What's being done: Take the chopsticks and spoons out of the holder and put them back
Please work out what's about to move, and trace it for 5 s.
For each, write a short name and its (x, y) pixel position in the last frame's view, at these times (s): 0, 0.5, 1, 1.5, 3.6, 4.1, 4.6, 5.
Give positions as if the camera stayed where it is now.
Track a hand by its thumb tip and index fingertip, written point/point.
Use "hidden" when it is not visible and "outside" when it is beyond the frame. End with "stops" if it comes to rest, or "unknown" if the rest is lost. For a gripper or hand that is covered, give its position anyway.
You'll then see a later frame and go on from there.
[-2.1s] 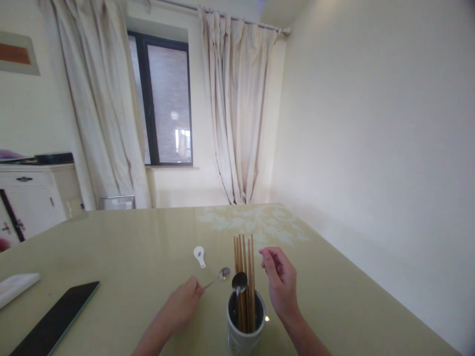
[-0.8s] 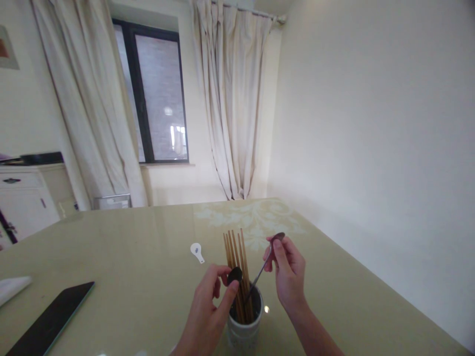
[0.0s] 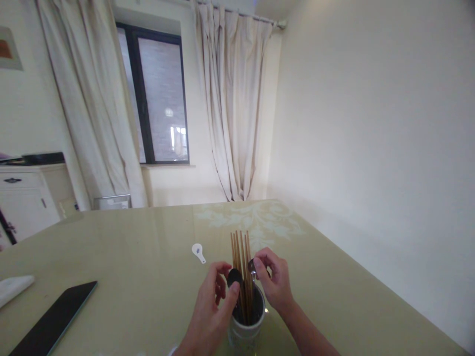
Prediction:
gray utensil holder: (246, 320) (246, 320) (246, 320) (246, 320) (245, 309) (247, 304) (248, 302) (255, 286)
small metal spoon: (253, 279) (255, 285) (251, 280) (251, 280) (253, 277) (259, 274) (260, 272) (261, 256)
large metal spoon: (235, 283) (235, 290) (235, 290) (235, 290) (237, 286) (241, 280) (243, 273) (247, 261)
white ceramic spoon: (199, 253) (198, 252) (201, 236) (260, 268) (247, 297) (249, 292) (250, 290) (252, 276)
bunch of wooden chopsticks: (243, 270) (243, 270) (243, 270) (243, 270) (244, 261) (250, 258) (252, 255) (253, 246)
left hand: (232, 277)/(229, 268) (203, 270)/(205, 260) (199, 257)/(204, 249) unknown
right hand: (253, 257)/(254, 269) (266, 251)/(255, 267) (274, 239)/(259, 254) (271, 256)/(268, 254) unknown

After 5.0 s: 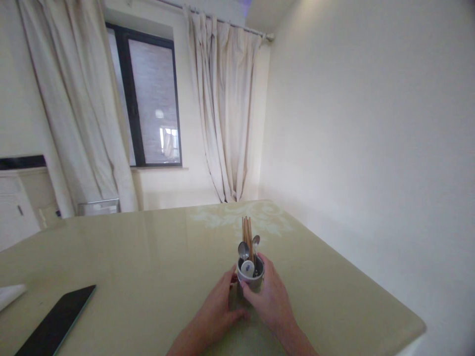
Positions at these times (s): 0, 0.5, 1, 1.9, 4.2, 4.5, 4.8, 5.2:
gray utensil holder: (251, 278) (273, 248) (272, 246) (271, 247) (229, 294) stops
small metal spoon: (255, 250) (281, 227) (282, 228) (283, 226) (235, 254) stops
large metal spoon: (243, 256) (270, 229) (271, 227) (271, 227) (219, 268) (220, 265) stops
white ceramic spoon: (248, 269) (271, 237) (274, 235) (272, 237) (228, 273) stops
bunch of wooden chopsticks: (248, 242) (274, 220) (277, 219) (278, 220) (183, 238) (191, 255) (194, 259) (186, 268)
left hand: (246, 315)/(244, 268) (242, 299)/(236, 264) (233, 286)/(232, 285) (225, 277)/(229, 274) (182, 213)/(183, 213) (199, 248)/(198, 247) (202, 259)/(200, 261) (179, 277)/(183, 272)
right hand: (247, 279)/(255, 255) (270, 243)/(279, 230) (197, 306)/(201, 292) (287, 225)/(285, 228) (233, 259)/(221, 272) unknown

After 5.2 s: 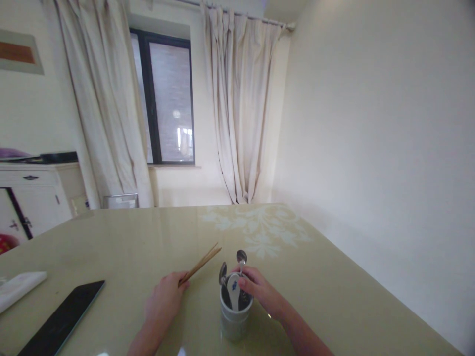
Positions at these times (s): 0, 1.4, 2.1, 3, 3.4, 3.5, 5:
small metal spoon: (242, 269) (242, 269) (242, 269) (242, 269) (242, 269) (242, 269) (252, 269)
large metal spoon: (224, 281) (224, 281) (224, 281) (224, 281) (224, 281) (224, 281) (193, 262)
bunch of wooden chopsticks: (191, 272) (195, 278) (196, 278) (193, 280) (194, 280) (194, 280) (202, 275)
left hand: (183, 281)/(189, 276) (198, 284)/(202, 265) (201, 283)/(208, 266) (211, 290)/(207, 268) (203, 284)/(206, 268) (200, 282)/(205, 269) (190, 263)/(193, 263)
right hand: (237, 279)/(229, 281) (242, 270)/(231, 273) (243, 271)/(232, 271) (245, 267)/(232, 272) (245, 267)/(232, 273) (246, 266)/(234, 270) (248, 257)/(245, 270)

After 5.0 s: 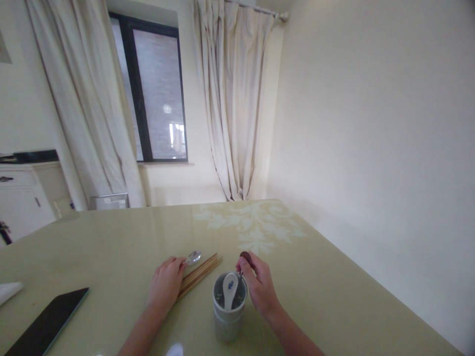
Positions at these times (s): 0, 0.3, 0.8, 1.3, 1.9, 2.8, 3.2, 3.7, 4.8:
small metal spoon: (241, 273) (254, 269) (234, 253) (216, 263) (174, 262) (168, 271) stops
large metal spoon: (183, 265) (185, 269) (172, 278) stops
white ceramic spoon: (229, 291) (229, 291) (229, 291) (229, 291) (229, 291) (229, 292) (230, 294) (240, 252) (174, 255)
left hand: (183, 263)/(186, 264) (185, 266)/(188, 269) (198, 267)/(202, 250) (196, 275)/(211, 262) (165, 266)/(172, 267) (170, 263)/(175, 262) (220, 275)/(230, 272) (214, 271)/(224, 267) (156, 260)/(161, 262)
right hand: (240, 256)/(238, 270) (263, 242)/(259, 252) (249, 247)/(250, 246) (237, 255)/(234, 251) (237, 260)/(233, 265) (231, 279)/(235, 275) (233, 278)/(233, 279) (249, 246)/(250, 245) (237, 256)/(236, 259)

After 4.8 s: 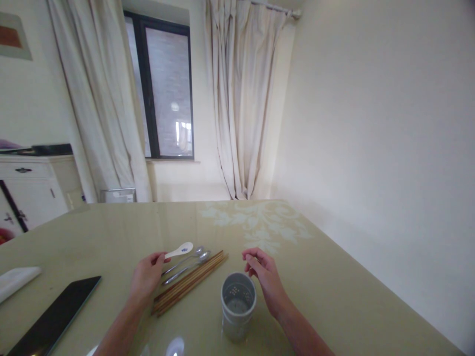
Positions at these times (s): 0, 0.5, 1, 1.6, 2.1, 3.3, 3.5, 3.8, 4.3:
wooden chopstick: hidden hidden hidden hidden hidden (226, 270) (238, 258) (278, 238) (244, 268)
left hand: (163, 254)/(167, 256) (162, 255)/(163, 257) (162, 253)/(163, 257) (213, 278)/(216, 284) (198, 276)/(197, 276) (223, 274)/(225, 276) (214, 264)/(217, 264) (199, 269)/(201, 273) (204, 279)/(206, 283)
right hand: (244, 254)/(243, 257) (242, 260)/(240, 263) (242, 260)/(240, 263) (244, 252)/(244, 272) (259, 333)/(227, 276) (233, 265)/(230, 270) (250, 247)/(246, 252) (289, 233)/(284, 234) (244, 257)/(244, 266)

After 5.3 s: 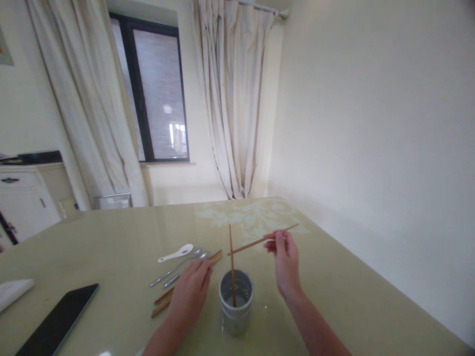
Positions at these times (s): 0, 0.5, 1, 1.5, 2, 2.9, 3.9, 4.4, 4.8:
wooden chopstick: (263, 239) (250, 262) (235, 265) stops
wooden chopstick: hidden hidden (215, 280) (214, 272) (271, 240) (247, 261) (241, 261) stops
left hand: (209, 269)/(216, 265) (200, 273)/(202, 277) (211, 278)/(214, 282) (216, 270)/(221, 268) (206, 265)/(210, 267) (198, 272)/(201, 276) (210, 266)/(213, 267) (220, 271)/(226, 268) (198, 274)/(199, 278)
right hand: (276, 232)/(271, 237) (252, 245)/(249, 249) (242, 251)/(238, 252) (243, 249)/(241, 264) (284, 230)/(281, 234) (248, 246)/(241, 235) (240, 254)/(238, 251) (239, 256)/(241, 255) (245, 247)/(242, 257)

